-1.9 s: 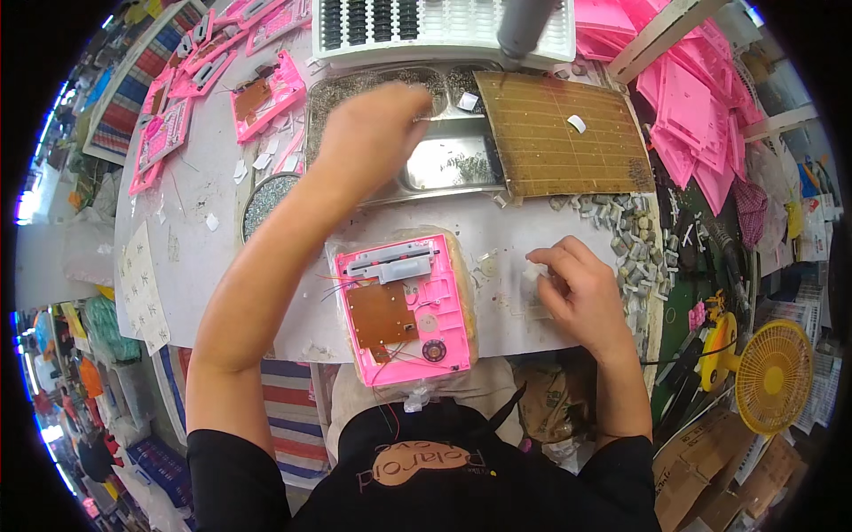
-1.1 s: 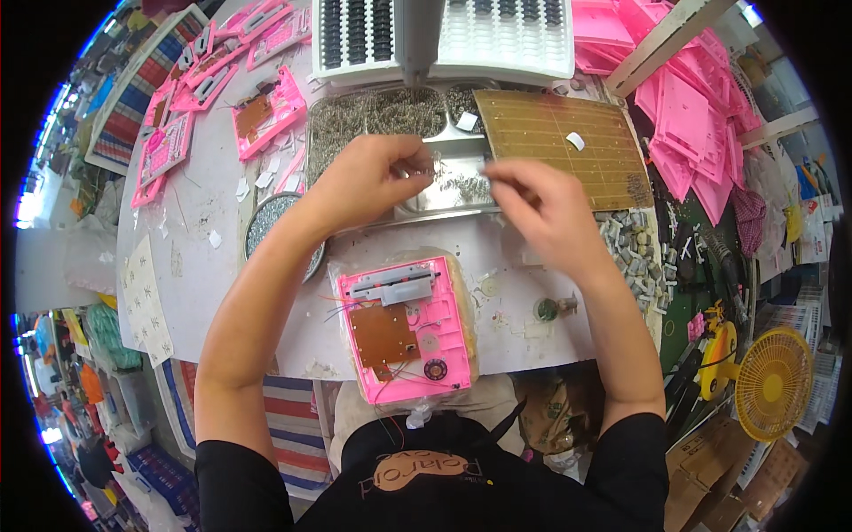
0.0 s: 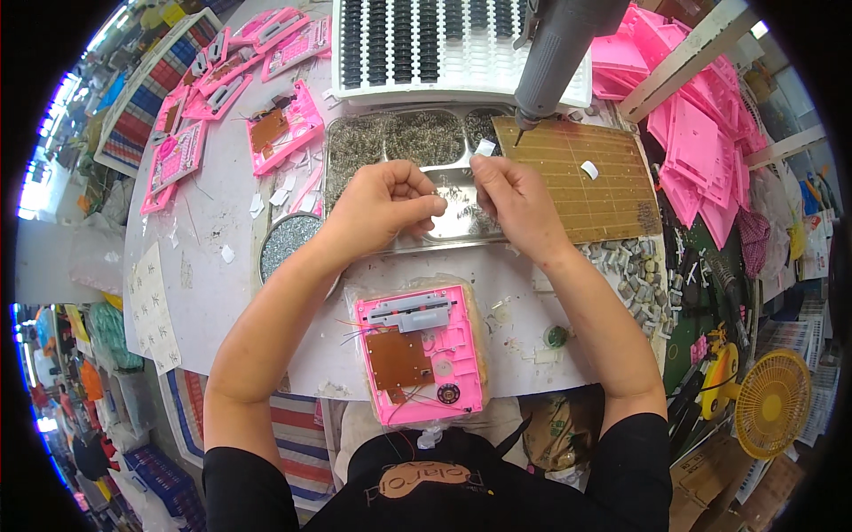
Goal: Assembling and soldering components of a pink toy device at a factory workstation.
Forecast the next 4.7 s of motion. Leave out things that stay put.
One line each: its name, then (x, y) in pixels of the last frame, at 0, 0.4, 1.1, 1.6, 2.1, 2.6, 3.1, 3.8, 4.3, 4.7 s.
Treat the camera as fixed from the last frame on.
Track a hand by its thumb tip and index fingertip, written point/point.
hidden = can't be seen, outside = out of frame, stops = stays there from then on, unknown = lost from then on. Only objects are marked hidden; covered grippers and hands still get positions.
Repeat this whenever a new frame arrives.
tangled bunch of small metal springs: (441, 194) (443, 186) (450, 196) (470, 184) (460, 193) (445, 199) (438, 211) (432, 214) (436, 211) (470, 201)
left hand: (440, 206)/(433, 200) (435, 198)/(425, 195) (435, 209)/(433, 220) (420, 181)/(423, 214) (440, 188)/(439, 175) (453, 210)/(453, 204) (423, 209)/(430, 200) (430, 209)/(422, 214) (426, 216)/(425, 195) (427, 211)/(430, 196)
right hand: (472, 161)/(477, 197) (452, 184)/(464, 222) (461, 198)/(460, 184) (459, 191)/(459, 177) (449, 213)/(458, 191) (447, 187)/(445, 199) (443, 197)/(456, 228) (436, 209)/(443, 215) (441, 210)/(439, 207) (468, 201)/(473, 191)

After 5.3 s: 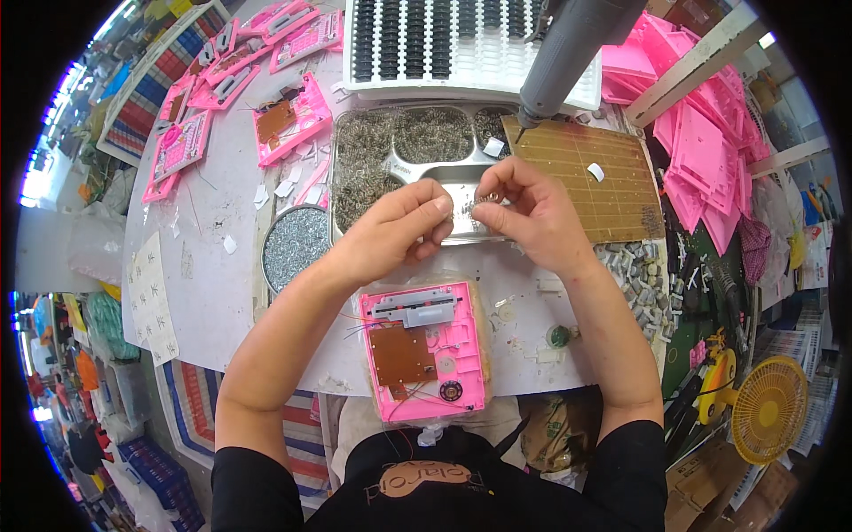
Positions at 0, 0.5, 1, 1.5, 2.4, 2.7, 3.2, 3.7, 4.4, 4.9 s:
tangled bunch of small metal springs: (487, 201) (487, 214) (467, 228) (469, 220) (467, 208) (461, 208) (488, 195) (497, 194) (488, 194) (472, 204)
left hand: (452, 198)/(444, 223) (444, 194)/(448, 212) (442, 201)/(461, 218) (446, 186)/(423, 231) (452, 187)/(426, 233) (458, 171)/(418, 213) (455, 174)/(447, 210) (455, 176)/(459, 185) (468, 192)/(459, 195) (453, 185)/(434, 200)
right hand: (476, 207)/(481, 197) (477, 225)/(486, 209) (472, 235)/(478, 228) (473, 228)/(478, 219) (474, 214)/(480, 204) (476, 217)/(475, 210) (480, 204)/(488, 187) (491, 199)/(502, 181) (488, 196)/(495, 181) (476, 211)/(479, 194)

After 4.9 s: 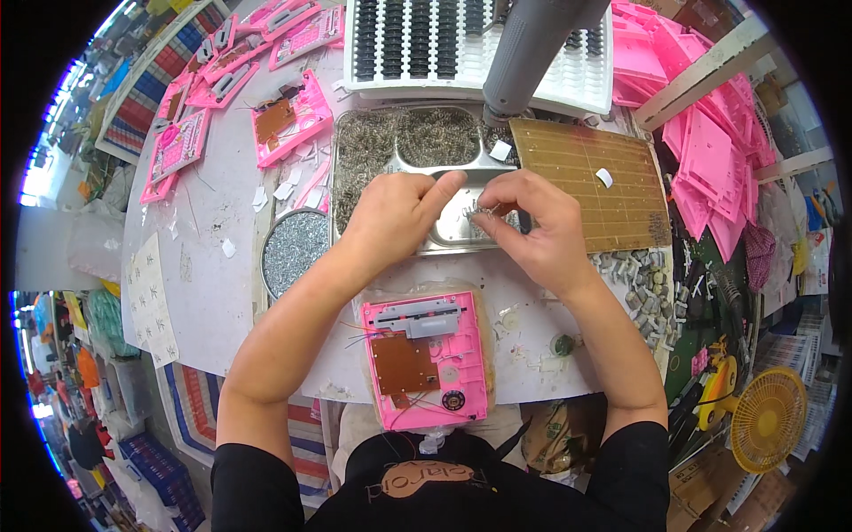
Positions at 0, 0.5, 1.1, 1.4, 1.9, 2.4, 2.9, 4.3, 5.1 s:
tangled bunch of small metal springs: (479, 211) (477, 210) (463, 199) (461, 205) (465, 212) (473, 214) (480, 212) (471, 229) (469, 249)
left hand: (459, 190)/(439, 204) (462, 200)/(451, 206) (449, 198)/(437, 224) (454, 209)/(444, 227) (463, 181)/(425, 227) (457, 198)/(446, 213) (461, 195)/(443, 211) (456, 242)/(450, 241) (461, 254)/(458, 269)
right hand: (483, 219)/(487, 202) (483, 216)/(488, 223) (475, 194)/(486, 206) (463, 198)/(476, 234) (474, 227)/(475, 222) (483, 233)/(483, 218) (494, 221)/(493, 209) (473, 215)/(486, 251) (470, 236)/(484, 261)

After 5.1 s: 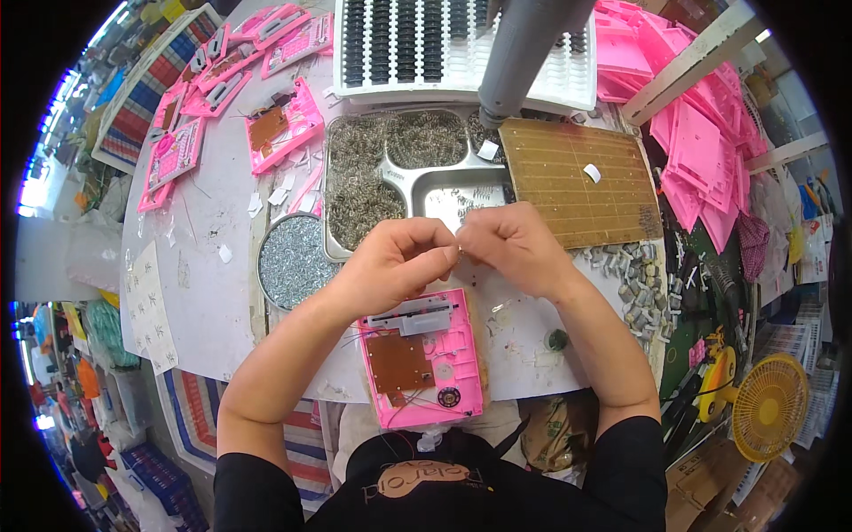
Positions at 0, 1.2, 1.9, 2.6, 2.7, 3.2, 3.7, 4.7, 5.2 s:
tangled bunch of small metal springs: (458, 246) (457, 247) (457, 201) (466, 202) (456, 190) (488, 196) (474, 220) (474, 220) (469, 209)
left hand: (450, 252)/(449, 267) (443, 243)/(445, 264) (446, 211)/(442, 209) (450, 212)/(434, 214) (460, 198)/(439, 202) (440, 199)/(405, 247) (449, 199)/(452, 197) (439, 178)/(425, 209) (454, 198)/(433, 201)
right hand: (459, 234)/(473, 258) (462, 253)/(463, 249) (464, 198)/(466, 212) (475, 166)/(468, 186) (449, 176)/(455, 204) (482, 208)/(484, 197) (503, 202)/(498, 197) (479, 183)/(473, 174) (490, 205)/(495, 201)

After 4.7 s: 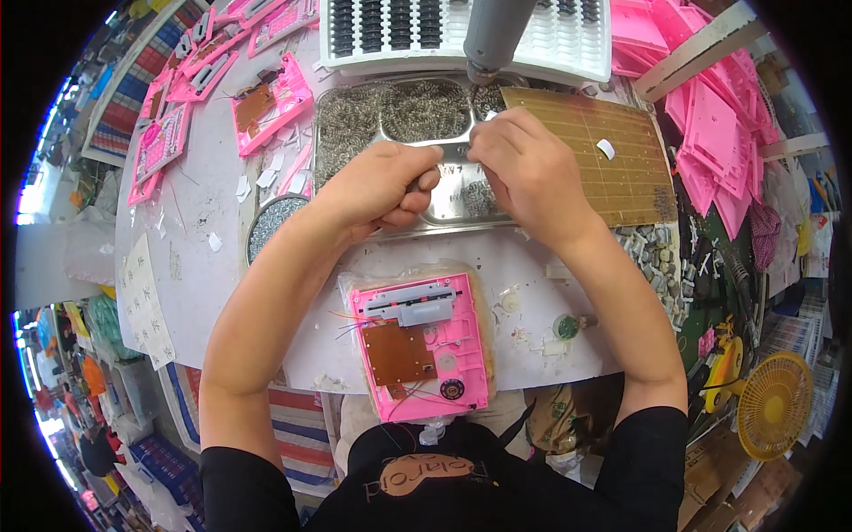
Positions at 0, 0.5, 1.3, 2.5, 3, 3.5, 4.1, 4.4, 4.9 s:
tangled bunch of small metal springs: (477, 199) (471, 187) (461, 165) (439, 201) (453, 202) (428, 234) (452, 180) (443, 220) (454, 222)
left hand: (438, 153)/(423, 187) (456, 174)/(432, 178) (473, 165)/(474, 169) (440, 171)/(454, 197) (461, 201)/(459, 209) (433, 196)/(452, 233) (445, 171)/(458, 173) (448, 188)/(464, 199) (462, 200)/(465, 206)
right hand: (483, 158)/(477, 148) (495, 181)/(501, 178) (485, 137)/(489, 165) (484, 199)/(486, 190) (463, 182)/(482, 193) (475, 191)/(480, 176) (471, 164)/(478, 210) (475, 187)/(481, 191) (465, 185)/(466, 205)

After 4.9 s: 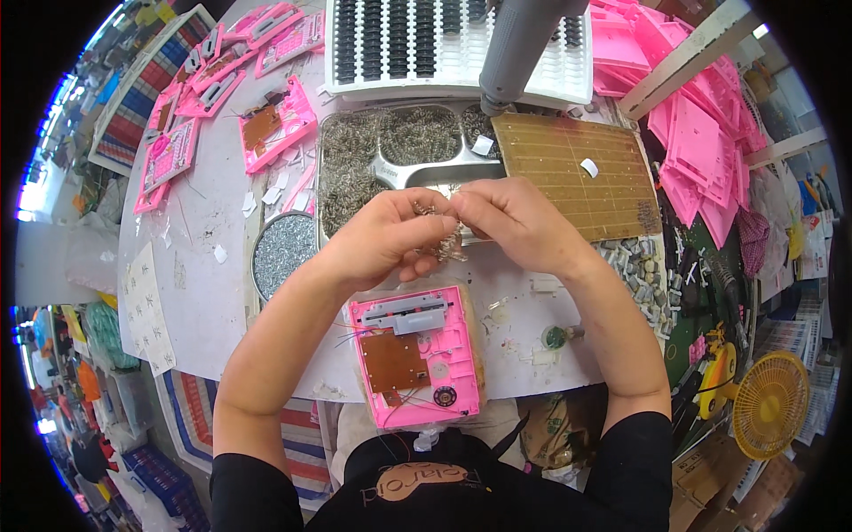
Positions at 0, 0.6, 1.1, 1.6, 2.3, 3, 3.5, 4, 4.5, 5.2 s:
tangled bunch of small metal springs: (443, 237) (422, 205) (439, 238) (433, 239) (410, 206) (419, 214) (433, 219) (433, 213) (417, 205) (425, 209)
left hand: (450, 217)/(454, 223) (443, 210)/(440, 208) (436, 218)/(444, 221) (437, 224)/(434, 224) (437, 209)/(428, 206) (444, 213)/(437, 209) (435, 200)/(433, 202) (436, 193)/(427, 193) (425, 180)/(428, 185) (427, 179)/(436, 191)
right hand: (453, 203)/(455, 222) (438, 201)/(461, 234) (465, 217)/(468, 206) (470, 229)/(469, 220) (463, 211)/(471, 198) (450, 201)/(460, 218) (464, 221)/(457, 212) (453, 185)/(458, 213) (464, 183)/(470, 173) (460, 203)/(464, 189)

